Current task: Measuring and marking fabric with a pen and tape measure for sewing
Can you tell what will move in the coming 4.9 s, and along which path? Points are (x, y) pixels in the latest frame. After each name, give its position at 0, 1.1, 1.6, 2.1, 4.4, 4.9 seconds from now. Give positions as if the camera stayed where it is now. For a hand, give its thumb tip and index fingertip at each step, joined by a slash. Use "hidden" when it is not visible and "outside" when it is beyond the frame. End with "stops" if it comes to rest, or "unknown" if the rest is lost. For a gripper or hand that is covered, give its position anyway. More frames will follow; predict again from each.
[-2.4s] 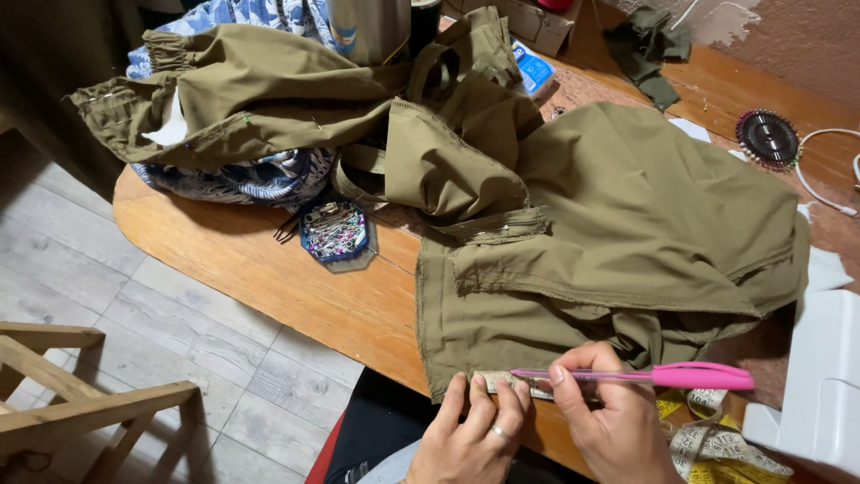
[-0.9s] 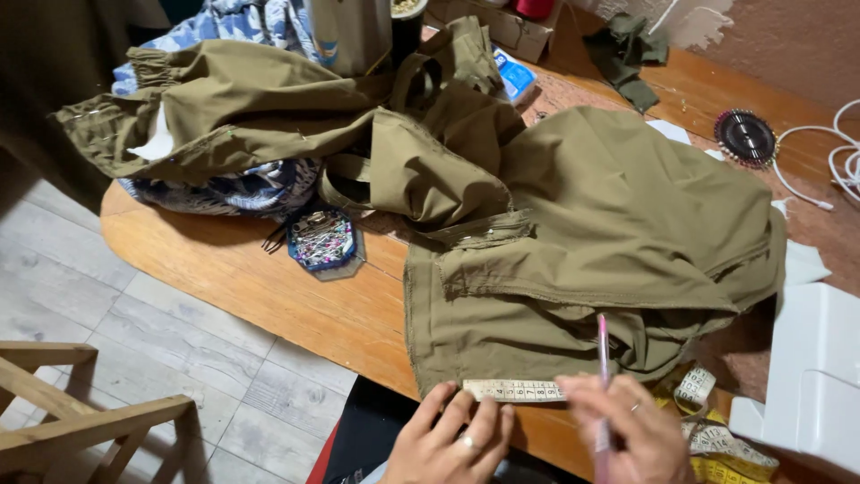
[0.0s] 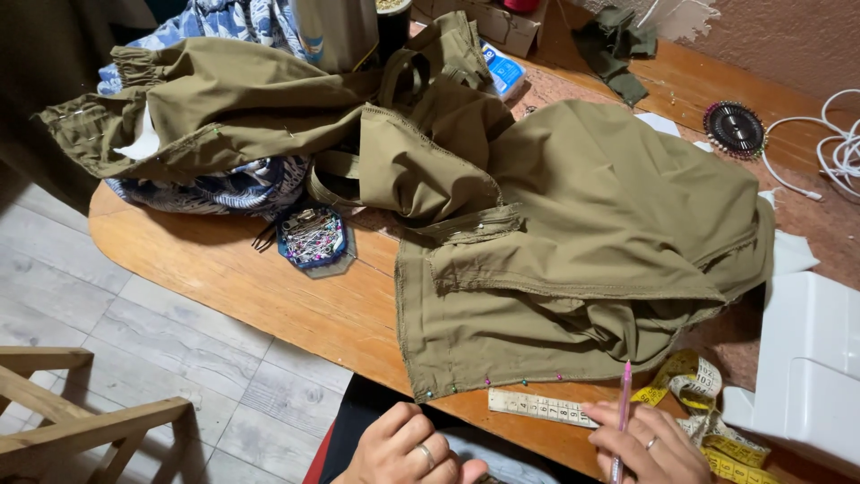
pink ballpoint pen: (622, 422) (628, 412) (561, 420) (557, 419) hidden hidden
white and yellow tape measure: (683, 397) (682, 402) (656, 409) (657, 409) (660, 429) (647, 430)
left hand: (488, 465)/(442, 461) (511, 429)/(523, 407) (502, 415)/(512, 400) (500, 414)/(513, 395) (510, 428)/(507, 435) (500, 429)/(503, 427)
right hand: (611, 437)/(593, 437) (622, 458)/(593, 391) (538, 394)/(546, 390) (531, 396)/(540, 390) unknown

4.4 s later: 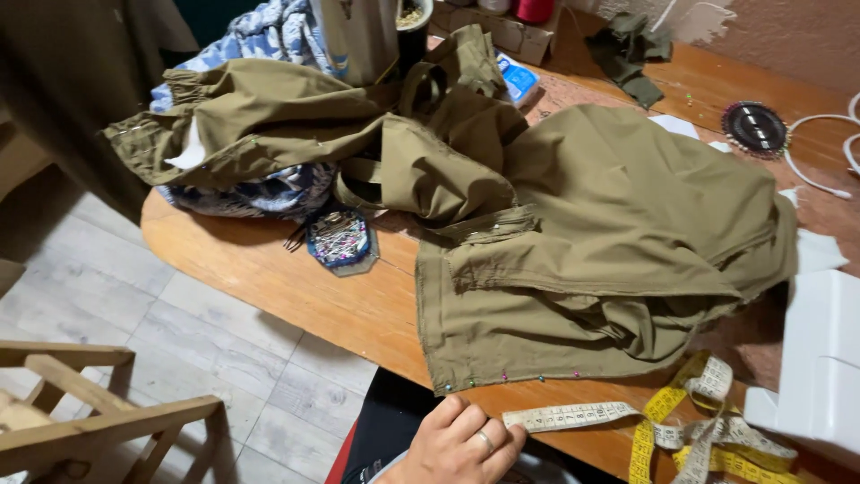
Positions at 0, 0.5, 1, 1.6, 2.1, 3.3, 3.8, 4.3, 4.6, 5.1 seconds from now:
pink ballpoint pen: hidden hidden outside (556, 401) (569, 373) (517, 350) (517, 346) (505, 352) (510, 350) (501, 354)
white and yellow tape measure: (668, 423) (654, 424) (647, 415) (658, 412) (529, 400) (472, 332) (478, 330) (470, 347) (468, 344) (462, 352)
left hand: (520, 421)/(517, 428) (510, 421)/(513, 420) (502, 418)/(505, 416) (495, 415)/(501, 419) (432, 322)/(432, 301) (459, 277)/(431, 282) (460, 279)/(460, 271) (462, 282)/(471, 265) (460, 288)/(461, 272) (461, 284)/(472, 268)

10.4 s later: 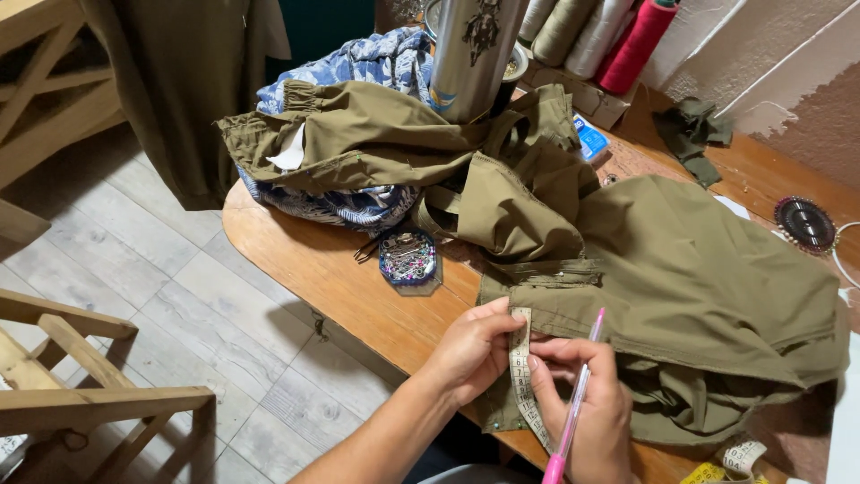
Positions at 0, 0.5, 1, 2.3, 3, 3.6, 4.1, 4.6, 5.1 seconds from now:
pink ballpoint pen: (575, 399) (570, 387) (574, 381) (646, 467) (577, 455) stops
white and yellow tape measure: (521, 390) (521, 388) (523, 388) outside outside (681, 483) stops
left hand: (528, 321)/(542, 305) (530, 321)/(544, 305) (529, 321)/(544, 305) (504, 441)/(491, 428) (510, 452)/(509, 456) (505, 446)/(504, 448) (502, 440)/(510, 434) (507, 434)/(516, 429) (508, 437)/(517, 426)
right hand: (532, 361)/(553, 352) (535, 342)/(573, 332) (534, 338)/(576, 321) (576, 479)/(611, 450) (520, 456)/(552, 434) (514, 446)/(543, 427) (515, 442)/(544, 425) (520, 443)/(547, 425) (522, 446)/(547, 428)

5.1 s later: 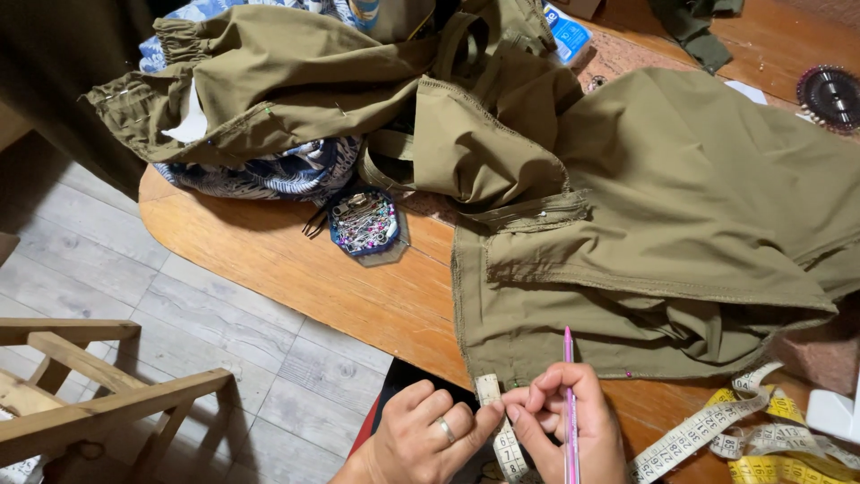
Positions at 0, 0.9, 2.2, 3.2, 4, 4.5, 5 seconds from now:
pink ballpoint pen: (571, 407) (589, 410) (579, 404) (561, 400) (571, 399) stops
white and yellow tape measure: (692, 433) (705, 431) (706, 430) (705, 430) (710, 427) stops
right hand: (516, 409)/(540, 388) (533, 417)/(557, 399) (528, 407)/(542, 394) (534, 402)/(526, 388) (546, 392)/(537, 387) (548, 395)/(536, 385) (535, 397)/(533, 381)

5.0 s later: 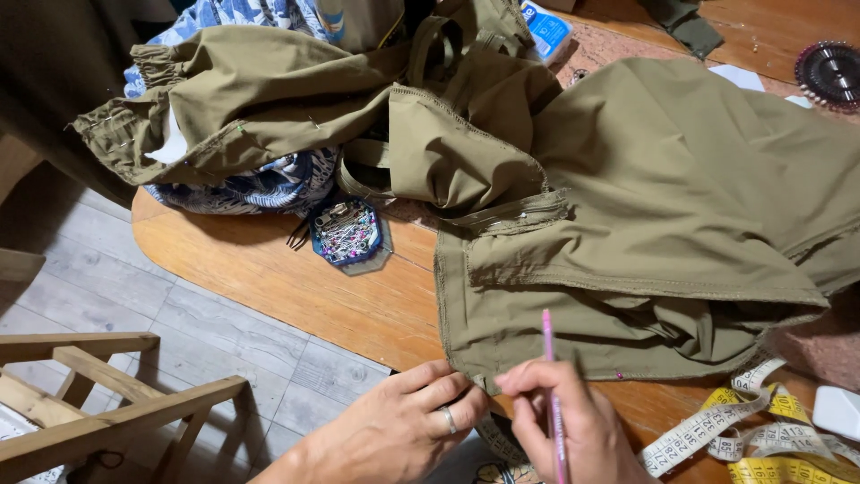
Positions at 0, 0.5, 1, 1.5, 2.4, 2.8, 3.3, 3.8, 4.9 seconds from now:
pink ballpoint pen: (555, 399) (532, 412) (550, 408) (581, 394) (612, 377) (594, 384) (593, 380) (593, 376) (597, 453)
left hand: (475, 431)/(485, 400) (471, 429)/(486, 397) (467, 427)/(490, 399) (466, 426)/(488, 402) (466, 426)/(488, 405) (464, 427)/(489, 403) (469, 427)/(489, 401) (465, 426)/(487, 405) (466, 457)/(476, 449)
right hand: (519, 401)/(515, 385) (531, 412)/(508, 410) (542, 399)/(511, 397) (543, 380)/(534, 368) (504, 382)/(502, 372) (495, 382)/(494, 373) (494, 382)/(493, 374) (496, 381)/(493, 373) (543, 433)/(518, 419)

